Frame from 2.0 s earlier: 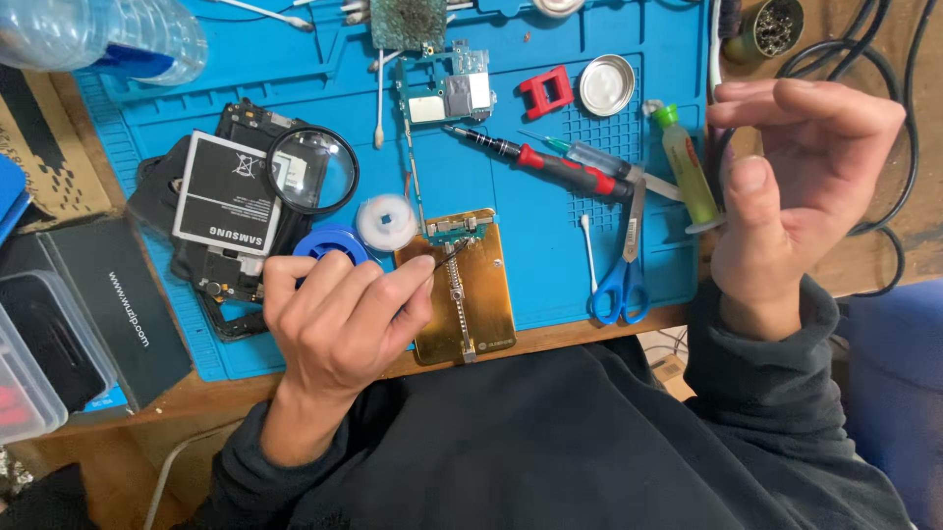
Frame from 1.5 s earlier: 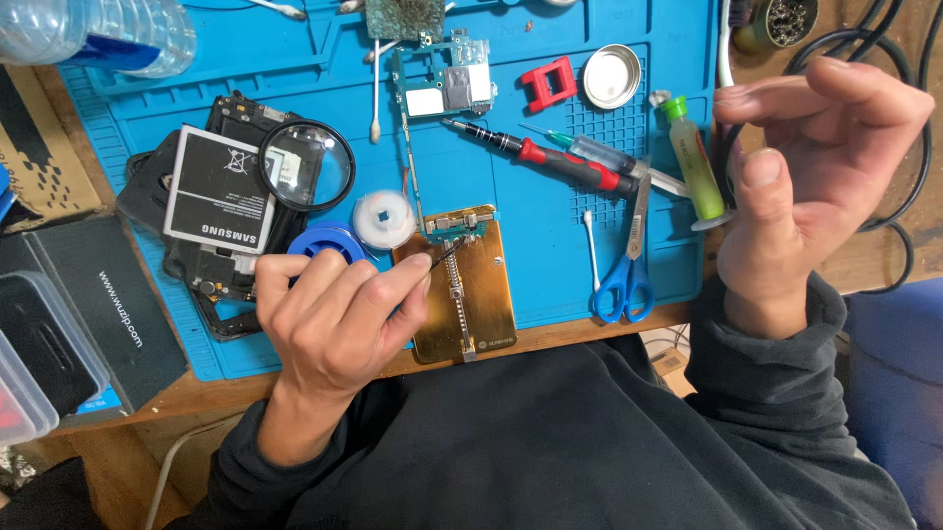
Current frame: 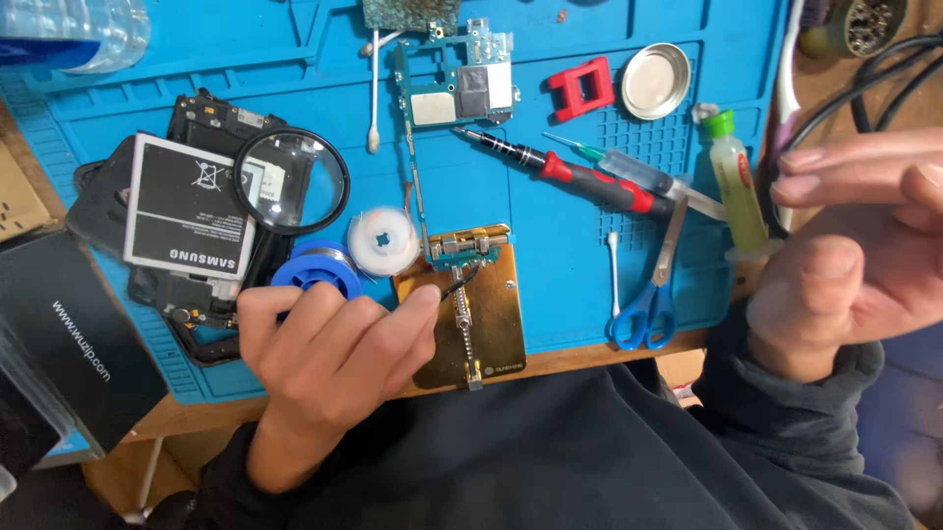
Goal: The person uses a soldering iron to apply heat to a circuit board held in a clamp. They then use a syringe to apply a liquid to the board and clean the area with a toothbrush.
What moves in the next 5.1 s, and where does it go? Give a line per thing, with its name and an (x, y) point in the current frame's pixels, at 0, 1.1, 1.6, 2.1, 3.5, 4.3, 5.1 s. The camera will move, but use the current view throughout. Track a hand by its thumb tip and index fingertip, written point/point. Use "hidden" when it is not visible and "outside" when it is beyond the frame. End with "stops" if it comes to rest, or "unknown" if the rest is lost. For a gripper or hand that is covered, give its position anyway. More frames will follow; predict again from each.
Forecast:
red and black precision screwdriver: (567, 172) (567, 172) (567, 172) (567, 172) (564, 172) (607, 296) (596, 287)
left hand: (416, 298)/(428, 300) (434, 335)/(436, 302) (435, 341)/(435, 304) (435, 339)/(437, 301) (410, 297)/(424, 308) stops
right hand: (839, 258)/(916, 164) (854, 279)/(803, 226) (845, 272)/(802, 229) (853, 297)/(807, 268) (580, 196)/(615, 166) (619, 315)/(629, 293) (592, 300)/(611, 283)

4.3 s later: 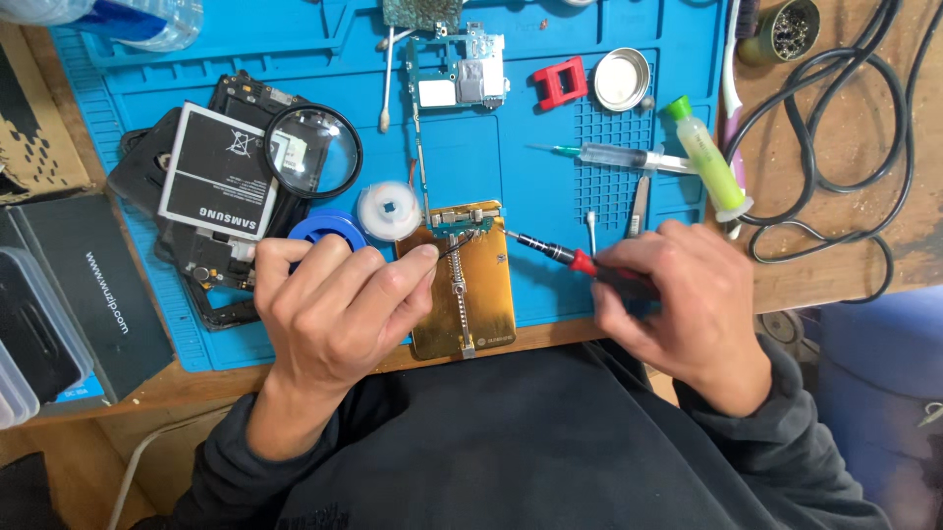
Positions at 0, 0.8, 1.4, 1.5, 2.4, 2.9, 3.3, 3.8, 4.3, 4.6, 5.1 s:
red and black precision screwdriver: (588, 265) (577, 257) stops
left hand: (416, 242)/(424, 257) (416, 243)/(427, 252) (416, 243)/(427, 254) (413, 240)/(427, 254) (413, 240)/(424, 255) (434, 274)/(428, 274) stops
right hand: (598, 277)/(606, 256) (574, 263)/(590, 247) (573, 258)/(589, 244) (571, 258)/(589, 244) (572, 257)/(589, 243) (576, 266)/(585, 247) stops

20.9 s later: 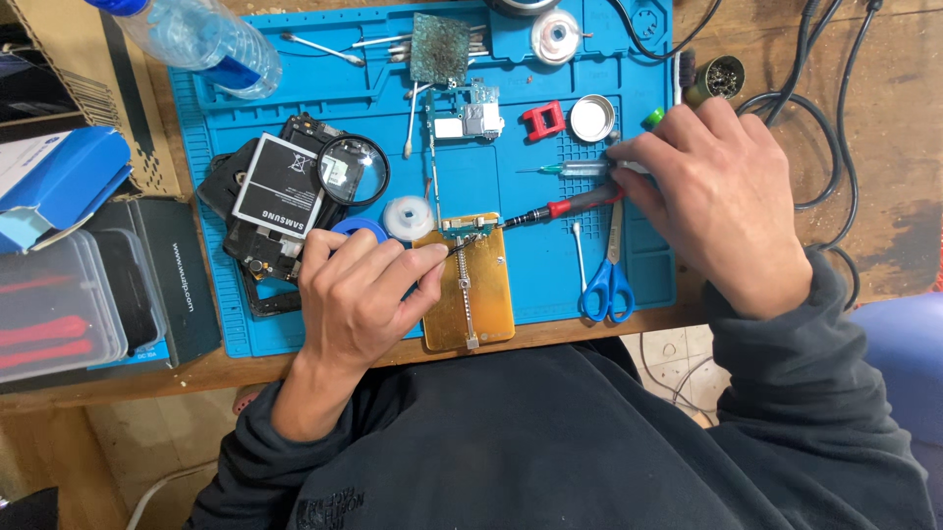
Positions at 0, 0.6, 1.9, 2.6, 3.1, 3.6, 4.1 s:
clear syringe with green needle: (592, 169) (608, 187) (569, 247) (565, 249) (561, 249) (563, 249) (569, 250)
right hand: (617, 171)/(628, 152) (613, 193)/(638, 180) (564, 259)/(596, 254) (560, 261)/(590, 253) (555, 261)/(587, 254) (557, 261)/(588, 254) (561, 260)/(596, 257)

